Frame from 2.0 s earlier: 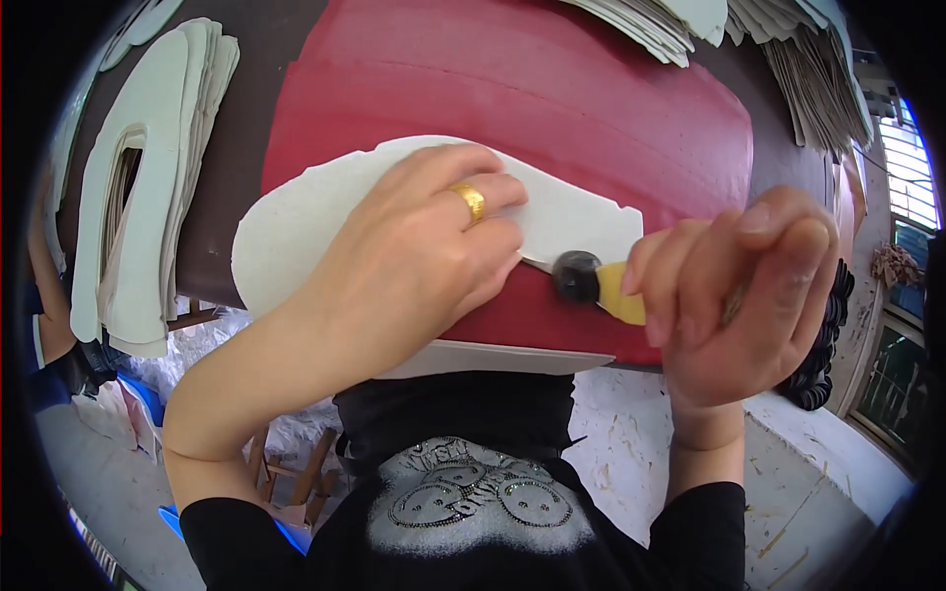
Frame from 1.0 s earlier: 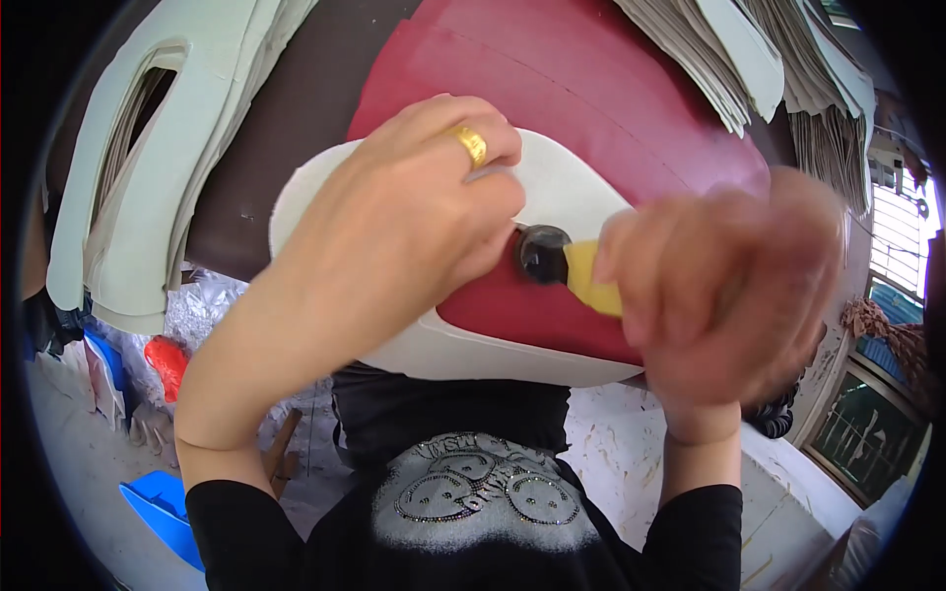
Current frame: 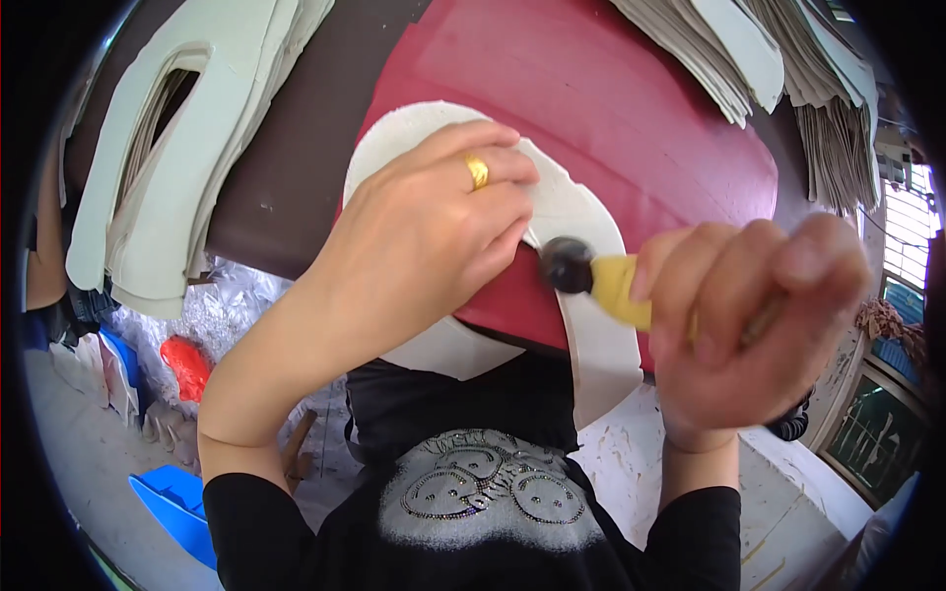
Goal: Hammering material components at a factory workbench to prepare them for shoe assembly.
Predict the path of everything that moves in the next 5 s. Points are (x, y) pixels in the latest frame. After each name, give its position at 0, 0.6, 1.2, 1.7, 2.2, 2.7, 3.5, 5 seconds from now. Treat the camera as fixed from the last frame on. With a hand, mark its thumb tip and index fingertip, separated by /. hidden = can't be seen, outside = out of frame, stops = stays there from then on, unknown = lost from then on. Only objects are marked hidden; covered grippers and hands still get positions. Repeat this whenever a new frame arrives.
hammer with yellow-taped head: (621, 288) (625, 267) (587, 248) (582, 217) (661, 290) (666, 254) (622, 236) (639, 341)
white U-shaped shoe upper piece: (540, 214) (537, 212) (513, 203) (494, 192) (524, 208) (514, 217) (513, 221) (584, 260)
left hand: (506, 225)/(506, 227) (498, 217)/(503, 222) (488, 220)/(488, 226) (464, 237)/(465, 235) (463, 226)/(466, 224) (456, 226)/(461, 224) (450, 241)/(473, 239) (524, 276)/(531, 275)
right hand: (864, 307)/(839, 309) (839, 258)/(796, 248) (846, 233)/(765, 181) (785, 125)/(704, 97) (773, 70)/(671, 48) (792, 129)/(700, 111) (845, 253)/(773, 208) (832, 281)/(773, 260)

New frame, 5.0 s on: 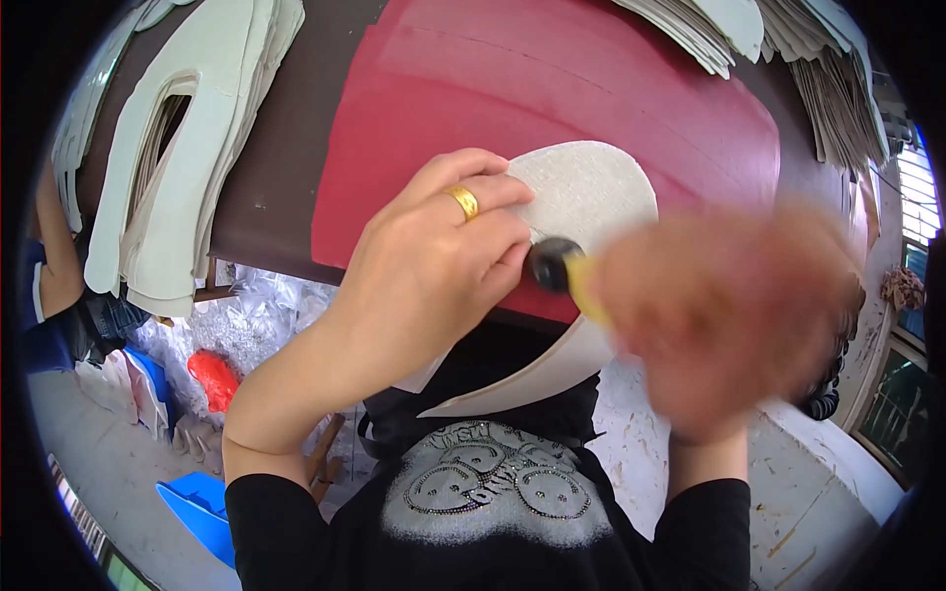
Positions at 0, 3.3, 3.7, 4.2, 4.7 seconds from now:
hammer with yellow-taped head: (588, 284) (547, 250) (496, 297) (775, 278) (745, 290)
white U-shaped shoe upper piece: (562, 229) (513, 233) (531, 219) (578, 278) (146, 92)
left hand: (503, 252)/(509, 249) (397, 283)/(403, 275) (375, 298)/(371, 290) (567, 195)/(552, 143) (120, 106)/(117, 96)
right hand: (811, 186)/(724, 168) (625, 84)/(559, 146) (481, 92)/(421, 159) (902, 325)/(875, 316) (842, 298)/(824, 294)

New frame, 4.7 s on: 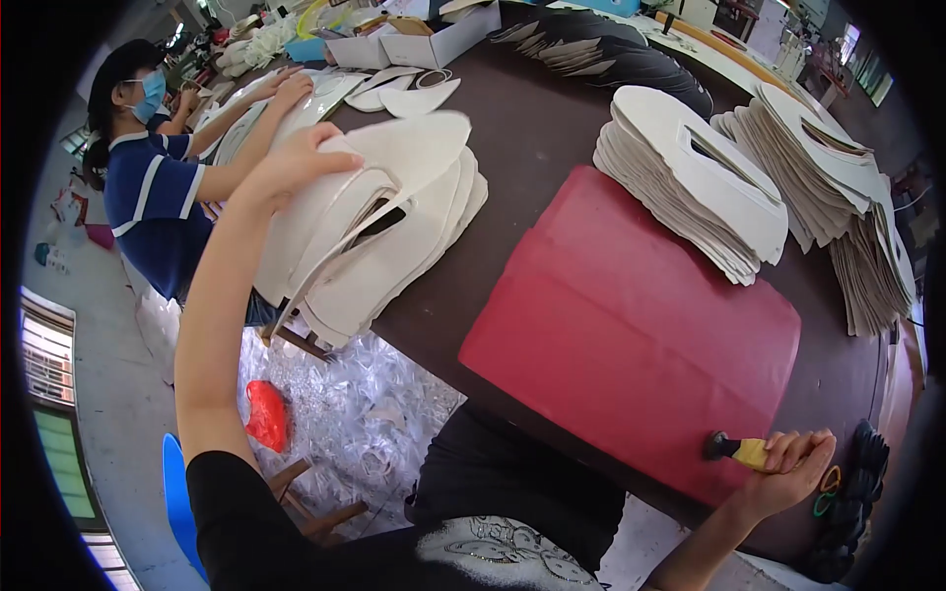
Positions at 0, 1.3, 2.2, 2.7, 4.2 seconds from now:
hammer with yellow-taped head: (754, 454) (739, 395) (749, 418) stops
short stack of white shoe uppers: (387, 236) (428, 266) (512, 266) (573, 313) hidden
left hand: (351, 166)/(343, 152) (390, 336)/(365, 175) (491, 349)/(489, 108) (600, 242)/(598, 204) (864, 253)/(882, 222)
right hand: (832, 444)/(814, 443) (539, 394)/(652, 258) (704, 369)/(714, 355) (831, 321)/(819, 318) (882, 295)/(865, 287)

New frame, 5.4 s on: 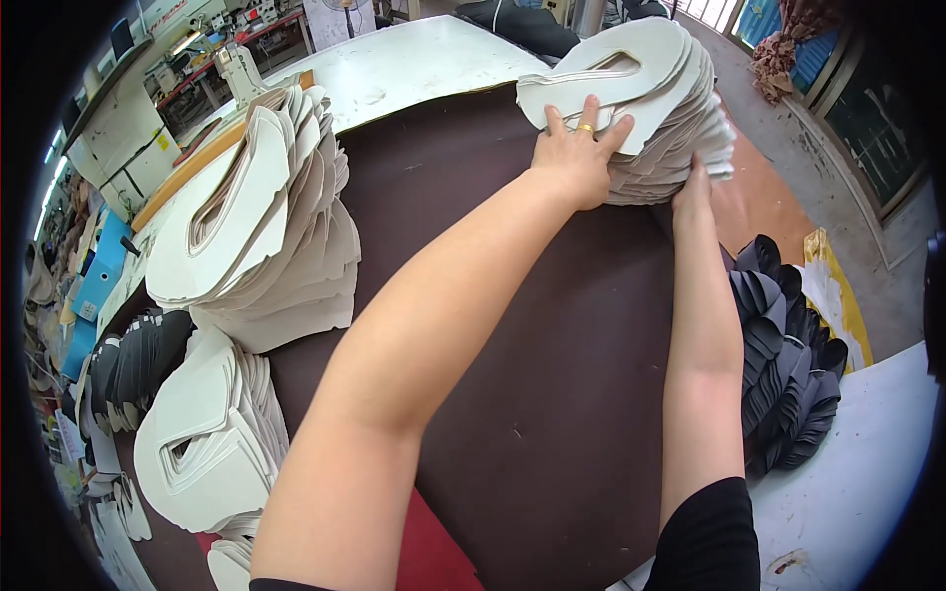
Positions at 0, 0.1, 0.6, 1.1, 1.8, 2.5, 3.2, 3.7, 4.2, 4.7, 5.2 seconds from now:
short stack of white shoe uppers: (229, 564) (229, 564) (229, 564) (229, 564) outside outside (533, 64) (493, 195) (488, 183) (495, 189) (494, 179)
tall stack of white shoe uppers: (639, 111) (645, 126) (652, 133) (654, 132) (646, 150) stops
left hand: (602, 159)/(621, 119) (622, 158)/(645, 119) (587, 140)/(593, 104) (484, 283)/(485, 249) (279, 581)/(247, 543) unknown
right hand: (699, 155)/(681, 148) (706, 161)/(688, 163) (731, 150)/(727, 166) (697, 94)/(722, 89) (302, 570)/(318, 539) outside (694, 45)/(684, 62) (564, 171)/(573, 186) (537, 144)/(557, 150) (450, 159)/(478, 140) (467, 141)/(482, 133)

